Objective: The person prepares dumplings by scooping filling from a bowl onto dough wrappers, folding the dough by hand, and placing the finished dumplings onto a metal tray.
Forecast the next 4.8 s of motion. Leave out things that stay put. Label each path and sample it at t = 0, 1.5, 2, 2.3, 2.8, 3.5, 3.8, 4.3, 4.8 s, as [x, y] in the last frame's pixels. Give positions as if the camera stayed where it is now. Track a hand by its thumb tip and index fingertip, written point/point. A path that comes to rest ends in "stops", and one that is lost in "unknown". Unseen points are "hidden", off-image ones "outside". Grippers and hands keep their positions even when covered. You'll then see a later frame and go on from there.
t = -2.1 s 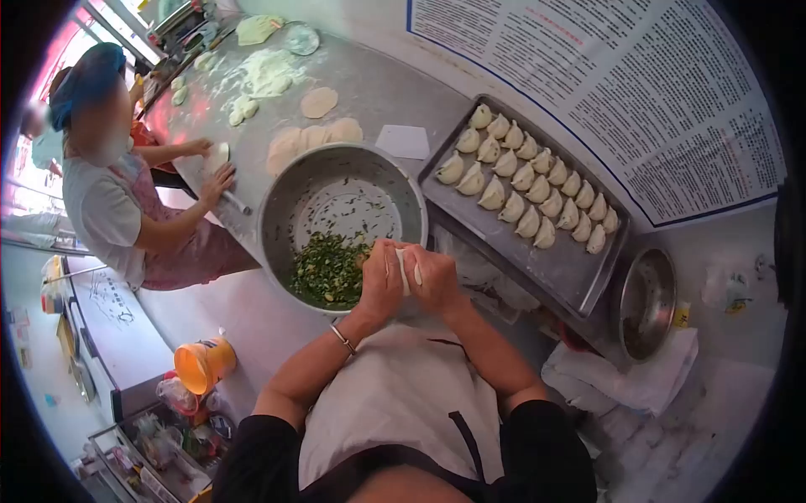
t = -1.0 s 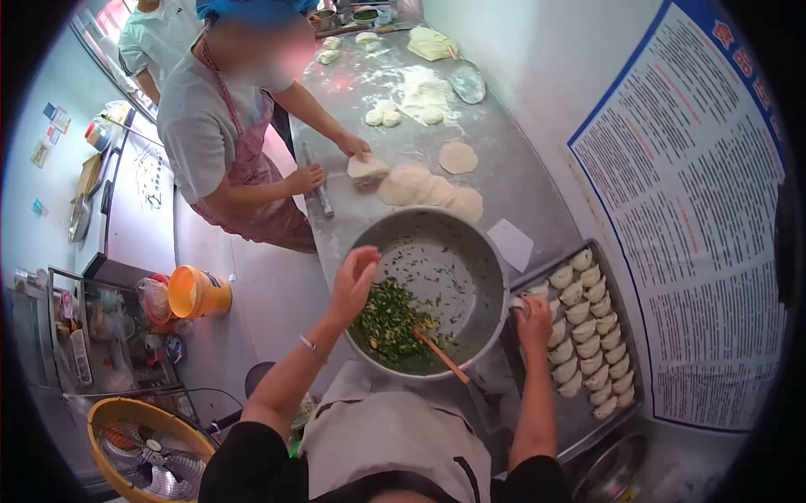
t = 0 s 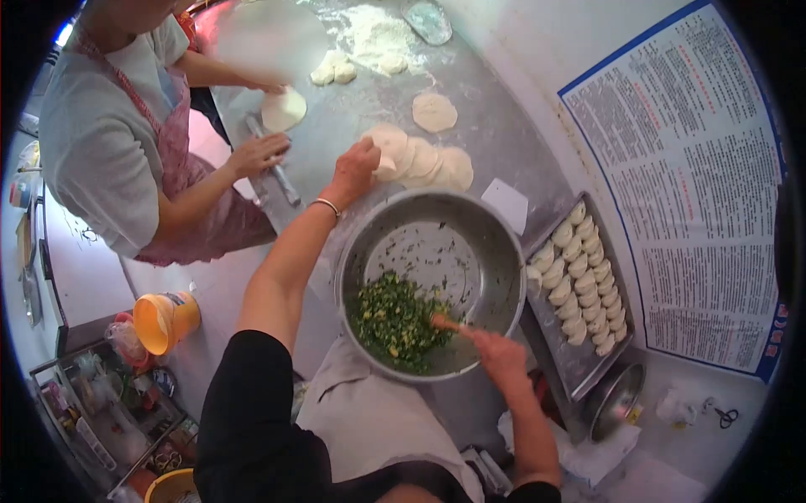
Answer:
wooden spoon: [458, 328] [443, 369] [448, 359] [445, 372] [463, 381] hidden hidden hidden hidden
dumpling dough wrapper: [382, 151] [390, 338] [369, 352] [399, 333] [399, 336] [432, 371] [454, 387] [462, 403] [468, 422]
left hand: [371, 164]/[371, 158] [356, 330]/[381, 311] [334, 344]/[359, 325] [363, 322]/[390, 304] [368, 320]/[397, 308] [408, 347]/[435, 339] [463, 390]/[450, 361] [471, 409]/[463, 381] [480, 429]/[480, 411]
right hand: [481, 343]/[480, 337] [467, 358]/[450, 348] [455, 346]/[442, 337] [463, 363]/[456, 348] [485, 366]/[471, 357] [451, 383]/[451, 375] [462, 390]/[462, 377] [486, 397]/[487, 384] [482, 409]/[482, 399]

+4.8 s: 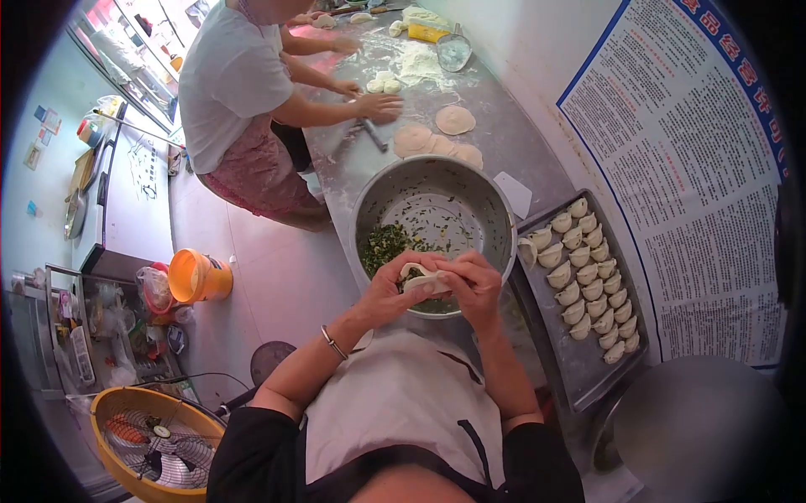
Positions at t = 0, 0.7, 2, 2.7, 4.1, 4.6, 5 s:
wooden spoon: hidden [500, 284] [500, 284] [500, 284] [443, 224] [436, 238] [458, 255]
dumpling dough wrapper: [423, 279] [428, 276] [429, 276] [494, 289] [539, 281] stops
dumpling dough wrapper: hidden hidden hidden [415, 142] [415, 142] [412, 138] [370, 130]
left hand: [432, 287]/[435, 267] [423, 258]/[443, 248] [432, 258]/[442, 257] [501, 268]/[509, 255] [414, 129]/[422, 127] [407, 127]/[411, 125] [356, 126]/[368, 119]
right hand: [440, 276]/[441, 267] [444, 272]/[437, 267] [445, 267]/[440, 257] [492, 290]/[504, 269] [455, 290]/[459, 268] [464, 281]/[460, 275] [483, 284]/[481, 283]

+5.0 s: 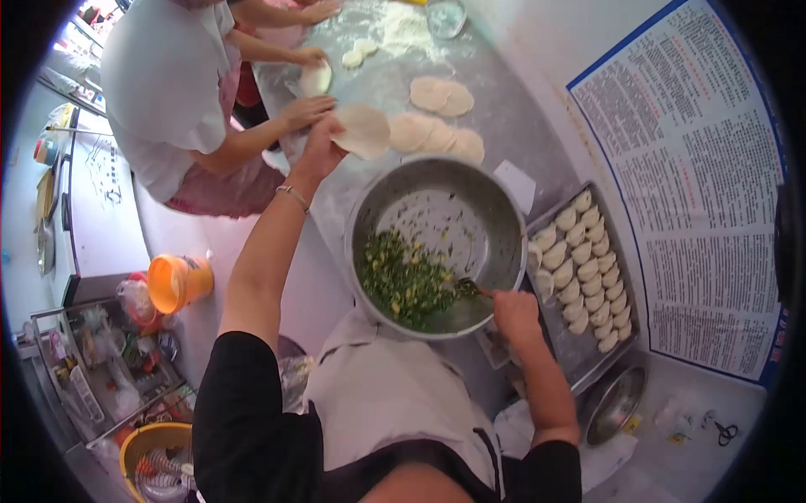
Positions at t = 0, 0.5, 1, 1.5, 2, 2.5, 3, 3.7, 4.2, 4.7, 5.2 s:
wooden spoon: [476, 290] [441, 256] [429, 308] [436, 305] [454, 299] [499, 334] stops
dumpling dough wrapper: [360, 131] [326, 295] [341, 299] [400, 266] [393, 271] [420, 292] [443, 316] [447, 340] [444, 345] [439, 346] [446, 334]
left hand: [342, 128]/[356, 116] [305, 297]/[316, 277] [322, 298]/[331, 282] [371, 261]/[393, 244] [366, 258]/[391, 244] [392, 269]/[418, 264] [449, 328]/[439, 295] [445, 353]/[446, 334] [455, 363]/[451, 313] [456, 360]/[459, 319] [430, 314]/[463, 306]
right hand: [494, 304]/[491, 301] [472, 268]/[454, 251] [434, 298]/[423, 291] [458, 310]/[444, 294] [476, 307]/[467, 291] [440, 319]/[440, 312] [454, 332]/[460, 305] [461, 347]/[466, 326] [453, 349]/[450, 335] [452, 339]/[447, 331] [463, 348]/[448, 309]

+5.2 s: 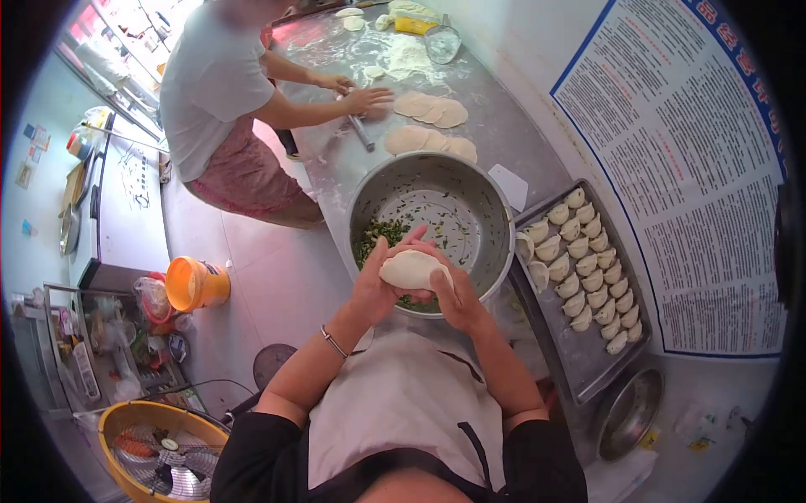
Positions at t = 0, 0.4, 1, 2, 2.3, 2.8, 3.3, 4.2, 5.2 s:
wooden spoon: [475, 287] [475, 287] [475, 287] [448, 242] [438, 249] [414, 196] [415, 234] [410, 251] [411, 251]
dumpling dough wrapper: [414, 270] [449, 281] [537, 297] [550, 304] stops
dumpling dough wrapper: hidden [410, 141] [410, 141] [410, 141] [410, 141] [358, 127] [324, 265] [389, 242] [371, 248]
left hand: [395, 240]/[429, 242] [449, 260]/[453, 259] [529, 273]/[535, 255] [402, 138]/[409, 127] [403, 133]/[407, 130] [356, 127]/[359, 119] [309, 256]/[321, 250] [362, 236]/[385, 223] [343, 235]/[370, 223]
right hand: [426, 275]/[417, 247] [461, 270]/[456, 260] [539, 300]/[544, 286] [459, 292]/[465, 271] [456, 290]/[456, 277] [447, 234]/[435, 220] [449, 255]/[438, 244] [438, 274]/[427, 254] [443, 275]/[433, 256]

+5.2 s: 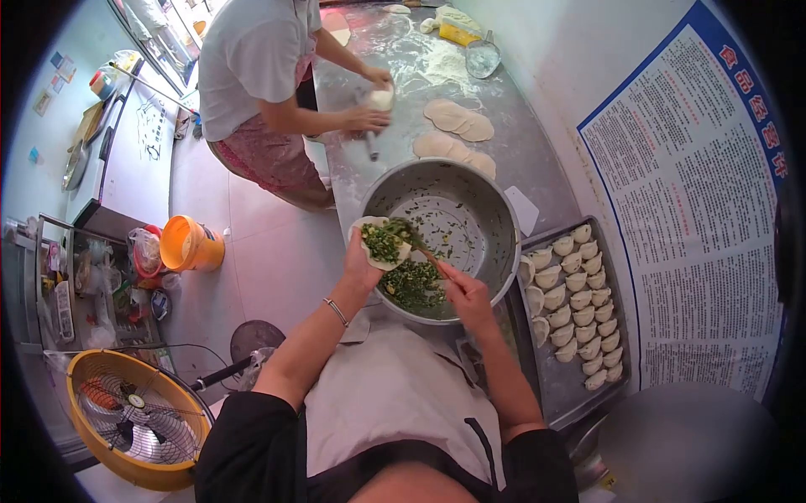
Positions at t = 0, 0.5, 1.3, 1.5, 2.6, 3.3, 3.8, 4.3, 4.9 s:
wooden spoon: [427, 253] [443, 284] [459, 309] stops
dumpling dough wrapper: [380, 243] [388, 246] [418, 262] [430, 261] [429, 275] [439, 284] [433, 287] [429, 275] [459, 297]
left hand: [356, 225]/[384, 218] [366, 225]/[396, 223] [436, 278]/[434, 245] [438, 280]/[432, 242] [436, 291]/[443, 265] [437, 300]/[450, 256] [436, 274]/[451, 256] [425, 258]/[440, 253] [478, 278]/[481, 278]
right hand: [448, 282]/[442, 262] [463, 303]/[454, 285] [434, 275]/[437, 264] [446, 273]/[459, 241] [448, 283]/[452, 263] [445, 286]/[447, 269] [445, 280]/[442, 273] [447, 277]/[451, 255] [487, 290]/[481, 282]

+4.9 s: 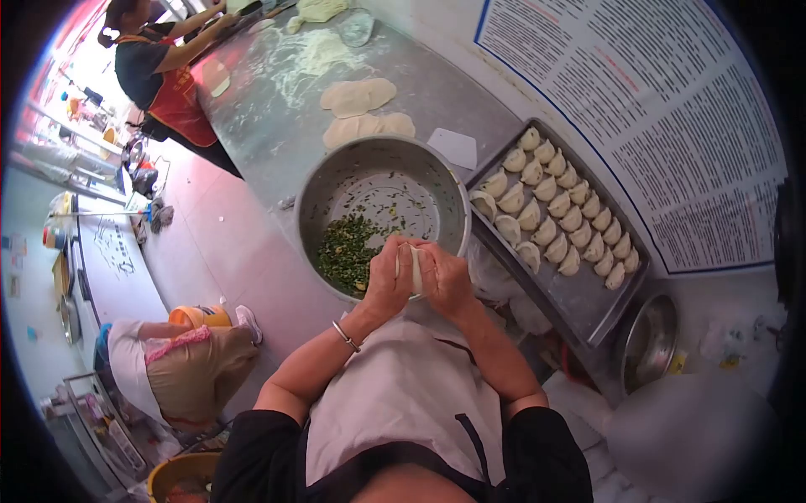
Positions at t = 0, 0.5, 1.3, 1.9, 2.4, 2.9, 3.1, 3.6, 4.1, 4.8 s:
wooden spoon: [422, 279] [422, 279] [422, 279] [404, 248] [384, 272] [369, 217] [372, 263] [362, 249] [389, 228] [345, 248]
dumpling dough wrapper: [412, 269] [510, 280] [549, 275] stops
dumpling dough wrapper: [341, 133] [341, 133] [341, 133] [344, 134] [269, 146] [272, 280] [286, 295] [316, 255] [329, 250] [328, 244]
left hand: [409, 247]/[416, 244] [508, 261]/[508, 235] [323, 142]/[321, 134] [337, 131]/[330, 136] [241, 150]/[258, 139] [263, 281]/[270, 267] [274, 291]/[283, 279] [293, 249]/[308, 234] [300, 243]/[321, 226] [297, 241]/[318, 221]
right hand: [422, 256]/[416, 248] [515, 282]/[522, 266] [549, 268]/[560, 259] [425, 267]/[426, 259] [401, 287]/[401, 283] [404, 228]/[386, 215] [384, 264]/[372, 256] [387, 258]/[374, 246] [417, 247]/[399, 233] [384, 266]/[366, 250]

